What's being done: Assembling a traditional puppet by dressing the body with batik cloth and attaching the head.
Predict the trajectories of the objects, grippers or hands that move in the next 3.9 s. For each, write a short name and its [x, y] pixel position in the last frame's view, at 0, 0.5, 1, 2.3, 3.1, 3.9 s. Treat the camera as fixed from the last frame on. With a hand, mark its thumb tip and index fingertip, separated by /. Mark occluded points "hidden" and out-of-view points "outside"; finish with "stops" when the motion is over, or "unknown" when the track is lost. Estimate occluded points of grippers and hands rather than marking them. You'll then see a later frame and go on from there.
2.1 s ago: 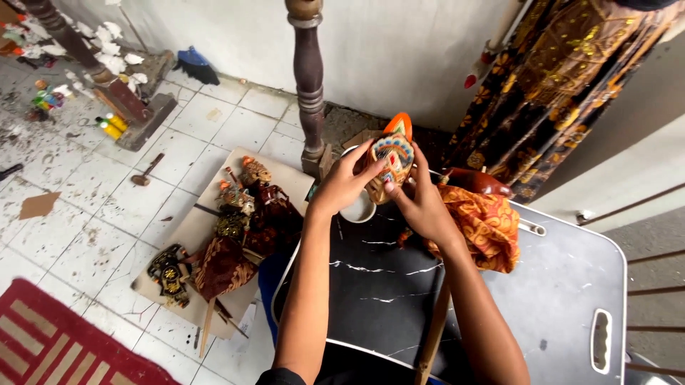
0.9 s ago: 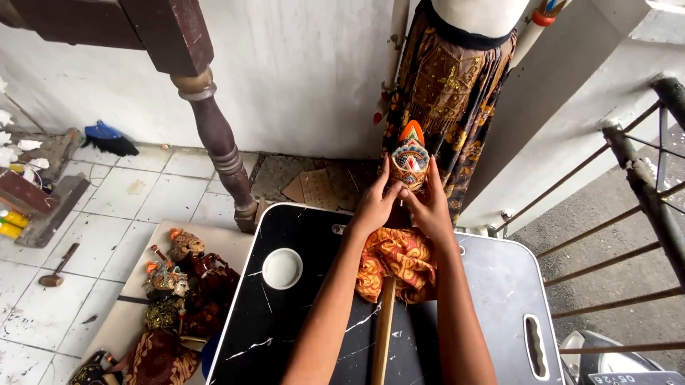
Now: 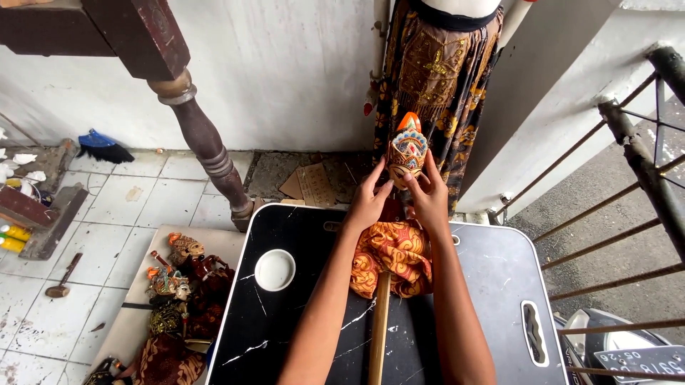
painted puppet head with crown: [407, 153] [404, 154] [410, 154] [404, 168] [407, 170] [407, 173]
left hand: [394, 181]/[386, 155] [393, 182]/[385, 156] [393, 183]/[390, 157] [391, 181]/[384, 175] [390, 184]/[389, 186] [390, 185]/[390, 186]
right hand: [401, 174]/[426, 147] [405, 171]/[423, 147] [415, 167]/[430, 149] [403, 181]/[420, 154] [410, 170]/[420, 163] [413, 168]/[421, 166]

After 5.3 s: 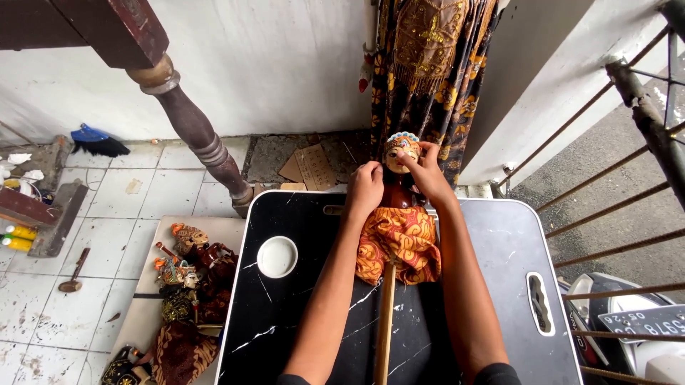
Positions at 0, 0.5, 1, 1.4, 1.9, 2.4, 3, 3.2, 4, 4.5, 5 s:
painted puppet head with crown: [402, 153] [403, 155] [398, 151] [403, 153] [405, 152] [406, 151] [406, 152] [408, 150] [415, 144] [423, 149] [418, 149]
right hand: [394, 151]/[415, 145] [401, 152]/[418, 148] [383, 158]/[409, 152] [399, 153]/[418, 151] [403, 151]/[418, 143] [400, 152]/[418, 139] [404, 151]/[418, 142] [405, 151]/[419, 137] [418, 147]/[430, 132] [433, 155]/[438, 141] [403, 157]/[426, 142]

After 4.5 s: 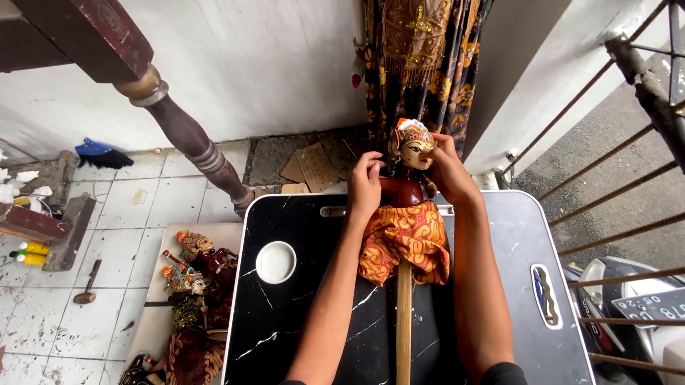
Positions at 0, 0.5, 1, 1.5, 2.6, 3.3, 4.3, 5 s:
painted puppet head with crown: [413, 144] [407, 144] [412, 147] [406, 148] [408, 151] [413, 150] [414, 121] [401, 103]
left hand: [377, 166]/[383, 157] [383, 168]/[383, 154] [376, 168]/[375, 150] [376, 169]/[379, 152] [389, 178]/[386, 187] [393, 179]/[386, 189] [389, 158]/[388, 165] [373, 154]/[374, 157]
right hand: [423, 150]/[429, 135] [392, 154]/[415, 137] [419, 148]/[427, 137] [401, 152]/[421, 138] [408, 151]/[419, 133] [415, 152]/[427, 138] [427, 136]/[436, 101] [432, 184]/[445, 154]

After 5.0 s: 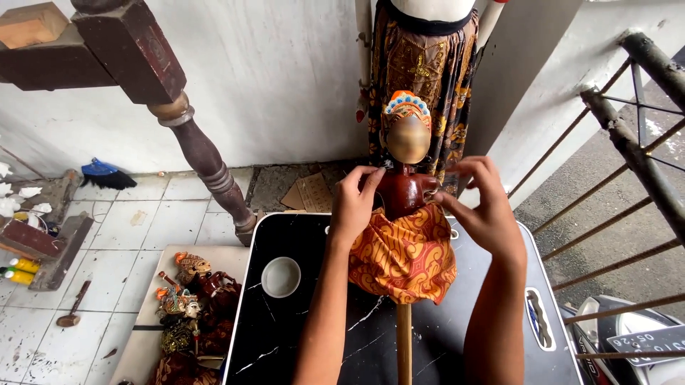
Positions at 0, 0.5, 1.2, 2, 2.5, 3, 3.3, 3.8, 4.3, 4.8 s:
painted puppet head with crown: [408, 128] [392, 126] [388, 119] [426, 75] [440, 69] [447, 65] [444, 67] [450, 65] stops
wooden rod puppet body with orange batik skirt: [402, 240] [394, 246] [393, 247] [414, 222] [416, 219] [412, 218] [413, 221] stops
left hand: [383, 170]/[383, 173] [371, 165]/[371, 169] [363, 162]/[364, 165] [409, 211]/[370, 166] [387, 187]/[380, 167] [368, 185]/[366, 183] [382, 213]/[390, 215] [380, 208]/[364, 183] [386, 199]/[389, 196] [410, 209]/[390, 217]
right hand: [434, 197]/[445, 171] [427, 252]/[421, 255] [390, 212]/[387, 195] [429, 168]/[421, 157] [436, 164]/[429, 158] stops

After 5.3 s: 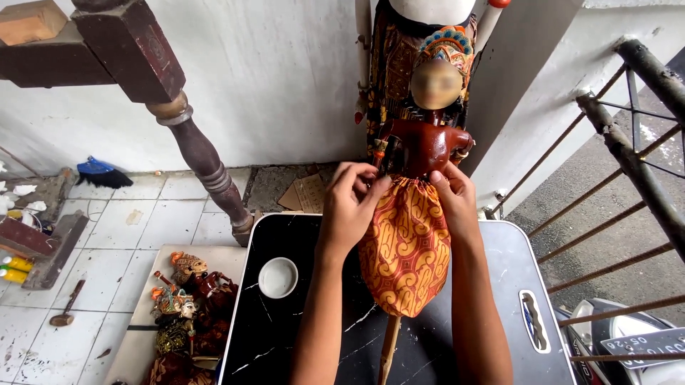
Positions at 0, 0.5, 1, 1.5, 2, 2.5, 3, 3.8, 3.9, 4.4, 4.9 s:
painted puppet head with crown: [439, 72] [436, 74] [428, 77] [416, 71] [368, 63] [358, 60] [363, 60] [423, 35] [440, 35] [516, 28] [512, 24]
wooden rod puppet body with orange batik skirt: [408, 221] [407, 223] [406, 224] [405, 221] [389, 213] [388, 212] [389, 211] [404, 189] [411, 191] [432, 193] [429, 182]
left hand: [390, 181]/[375, 173] [405, 184]/[394, 170] [410, 192]/[388, 171] [405, 187]/[377, 174] [368, 180]/[343, 173] [357, 179]/[334, 171] [369, 179]/[343, 171] [338, 161]/[374, 160] [367, 183]/[385, 175] [360, 255]/[385, 221] [374, 191]/[366, 162]
right hand: [431, 166]/[423, 160] [426, 170]/[418, 160] [421, 171]/[412, 161] [424, 168]/[417, 146] [409, 237]/[411, 235] [425, 255]/[421, 233] [389, 225]/[393, 188] [394, 194]/[401, 176] [401, 193]/[410, 174] [428, 184]/[441, 163] [428, 181]/[440, 164]

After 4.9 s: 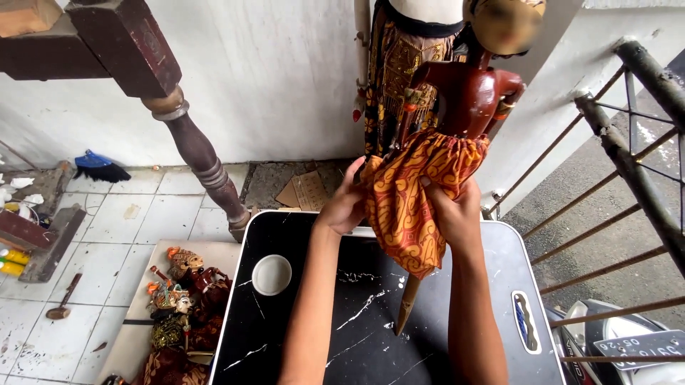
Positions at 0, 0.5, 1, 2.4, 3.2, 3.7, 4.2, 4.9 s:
painted puppet head with crown: [505, 24] [500, 17] [505, 18] [425, 25] [399, 27] [385, 29] [402, 29] [423, 38]
wooden rod puppet body with orange batik skirt: [423, 181] [425, 186] [420, 192] [383, 205] [377, 215] [388, 217] [394, 228] [398, 240]
left hand: [369, 189]/[361, 159] [363, 207]/[379, 175] [350, 238]/[366, 211] [347, 164]/[328, 155] [351, 103]/[356, 99] [340, 102]/[349, 96] [357, 104]/[365, 101] [372, 112]/[379, 115]
right hand: [421, 180]/[433, 162] [423, 180]/[434, 163] [424, 180]/[435, 166] [377, 203]/[385, 173] [378, 238]/[383, 177] [426, 293]/[413, 259] [435, 239]/[441, 194] [418, 146]/[452, 98]

